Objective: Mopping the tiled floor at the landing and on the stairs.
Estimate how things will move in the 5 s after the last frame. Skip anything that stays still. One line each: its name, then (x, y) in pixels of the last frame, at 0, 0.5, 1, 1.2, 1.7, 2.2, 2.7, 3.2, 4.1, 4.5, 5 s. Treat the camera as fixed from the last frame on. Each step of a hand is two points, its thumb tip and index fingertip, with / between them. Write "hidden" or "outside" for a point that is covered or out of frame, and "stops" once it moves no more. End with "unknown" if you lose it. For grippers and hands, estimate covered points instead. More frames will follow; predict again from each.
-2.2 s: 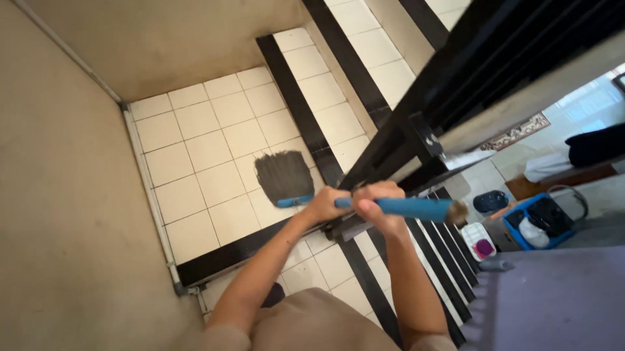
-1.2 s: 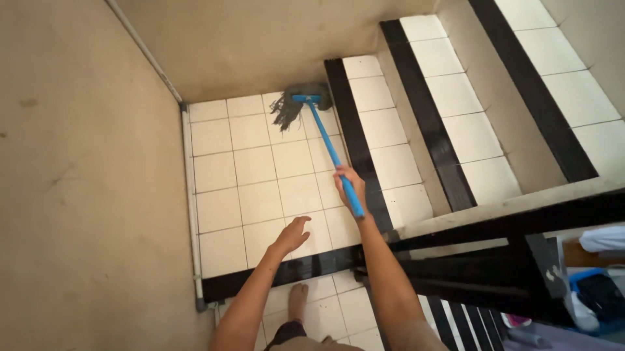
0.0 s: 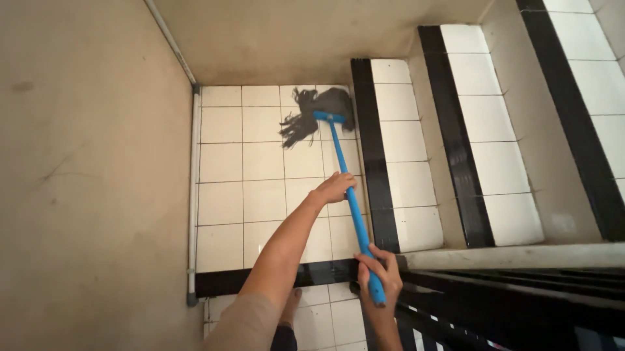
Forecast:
blue-handled string mop: (345, 174) (293, 158) (226, 193) (222, 243) (217, 298) (208, 214) (219, 303) outside outside outside outside
left hand: (348, 194)/(352, 191) (313, 184)/(313, 173) (258, 200)/(256, 195) (270, 238)/(263, 235) (275, 267)/(266, 274) (244, 210)/(240, 204) (266, 280)/(259, 274) (280, 339)/(274, 336) outside outside/(268, 349) outside
right hand: (365, 265)/(359, 256) (348, 233)/(341, 231) (286, 264)/(279, 264) (309, 303)/(308, 303) (355, 338)/(359, 346) (232, 282)/(236, 287) outside outside outside outside outside

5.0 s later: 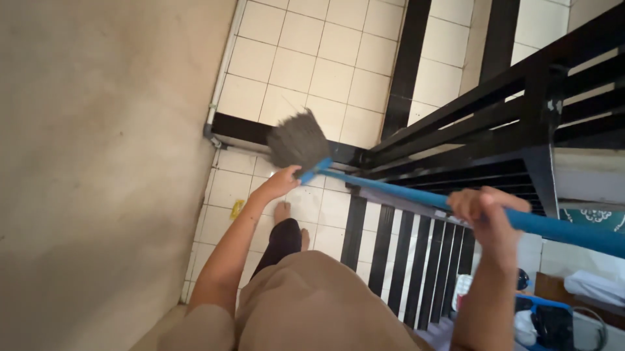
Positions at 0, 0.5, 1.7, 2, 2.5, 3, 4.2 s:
blue-handled string mop: (400, 192) (444, 274) (278, 233) (270, 251) (296, 249) (355, 278) (370, 259)
left hand: (303, 183)/(302, 165) (267, 215)/(265, 203) (275, 251)/(272, 235) (281, 243)/(274, 220) (312, 243)/(315, 235) (362, 275)/(368, 268) (411, 282)/(423, 271)
right hand: (492, 198)/(477, 220) (573, 245)/(551, 244) (320, 238)/(321, 235) (326, 275)/(327, 272) (338, 322)/(345, 328) outside outside

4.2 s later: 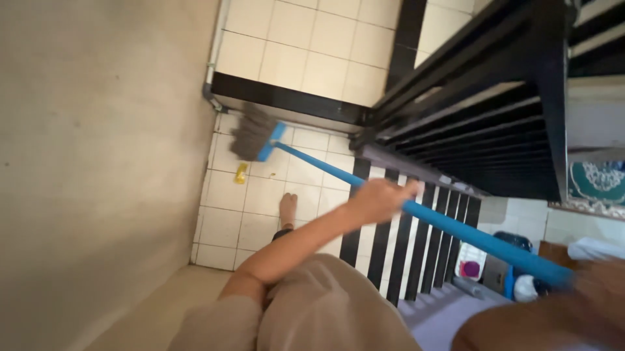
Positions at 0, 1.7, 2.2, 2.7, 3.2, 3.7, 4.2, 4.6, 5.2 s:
blue-handled string mop: (366, 186) (419, 233) (484, 261) (383, 201) (278, 203) (317, 205) (394, 231) (439, 241) (324, 175)
small yellow wrapper: (241, 173) (241, 173) (241, 173) (241, 173) (241, 173) (271, 188) hidden hidden hidden
left hand: (406, 203)/(417, 189) (427, 247)/(430, 245) (494, 280)/(500, 267) (410, 219)/(412, 210) (291, 204)/(289, 202) (329, 210)/(327, 205) (401, 237)/(398, 232) (445, 250)/(436, 248) (346, 184)/(343, 183)
right hand: (606, 263)/(591, 259) (449, 258)/(443, 262) outside (582, 340)/(559, 339) (325, 225)/(333, 236) (362, 236)/(370, 245) (408, 257)/(424, 272) (482, 300)/(485, 310) (429, 238)/(424, 246)

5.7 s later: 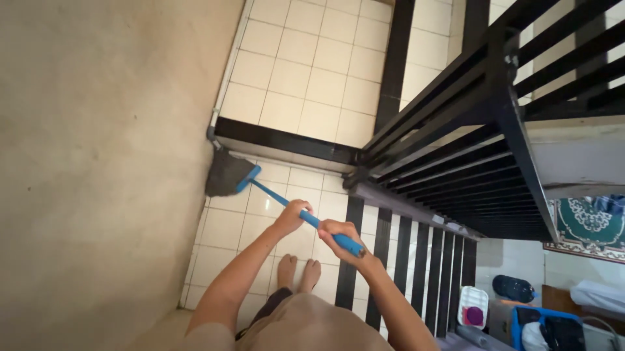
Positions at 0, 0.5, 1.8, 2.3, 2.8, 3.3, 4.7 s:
blue-handled string mop: (295, 209) (347, 228) (355, 220) (276, 198) (306, 206) (367, 237) (307, 213)
left hand: (311, 214)/(312, 212) (364, 240)/(367, 238) (359, 232)/(361, 210) (295, 203)/(291, 194) (324, 208)/(324, 202) (373, 247)/(375, 241) (314, 220)/(320, 217)
right hand: (319, 232)/(326, 238) (369, 245)/(371, 258) (586, 286)/(579, 290) (295, 228)/(300, 228) (325, 233)/(334, 239) (372, 264)/(384, 276) (331, 248)/(332, 249)

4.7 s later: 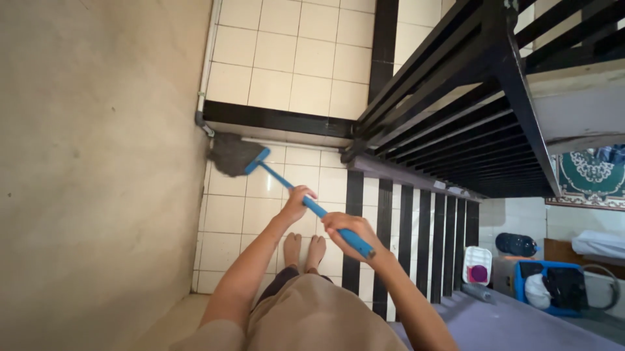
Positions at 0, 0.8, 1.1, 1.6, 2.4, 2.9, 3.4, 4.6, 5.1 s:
blue-handled string mop: (301, 196) (425, 241) (427, 245) (305, 186) (333, 201) (417, 231) (375, 212) (241, 176) (252, 166)
left hand: (311, 201)/(316, 198) (427, 253)/(431, 247) (433, 256)/(438, 247) (321, 190)/(320, 186) (350, 209)/(353, 208) (428, 238)/(430, 234) (386, 220)/(384, 211) (261, 179)/(261, 171) (272, 165)/(269, 160)
right hand: (328, 231)/(328, 232) (436, 262)/(438, 280) (532, 316)/(525, 330) (372, 225)/(366, 225) (351, 227)/(353, 231) (407, 234)/(411, 243) (389, 219)/(398, 234) (275, 202)/(283, 203) (297, 152)/(298, 151)

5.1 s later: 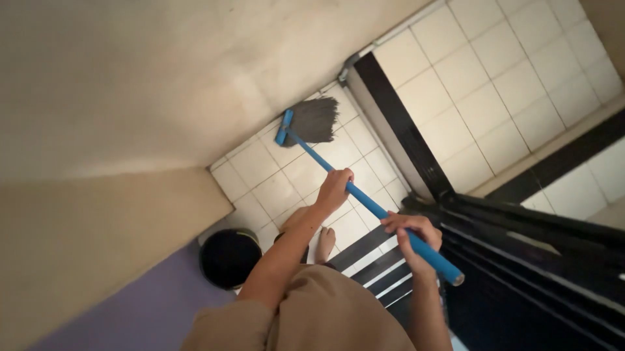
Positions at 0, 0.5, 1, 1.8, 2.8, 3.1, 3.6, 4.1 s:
blue-handled string mop: (340, 179) (299, 205) (295, 247) (277, 309) (270, 276) (285, 294) (277, 301) (270, 257)
left hand: (348, 184)/(351, 180) (307, 206)/(308, 199) (306, 232)/(303, 227) (314, 266)/(314, 265) (297, 257)/(291, 254) (315, 271)/(311, 260) (310, 271)/(304, 266) (297, 247)/(292, 239)
right hand: (395, 226)/(396, 224) (357, 228)/(355, 233) (344, 269)/(348, 272) outside (296, 314)/(316, 308) (330, 335)/(338, 334) outside (297, 288)/(310, 292)

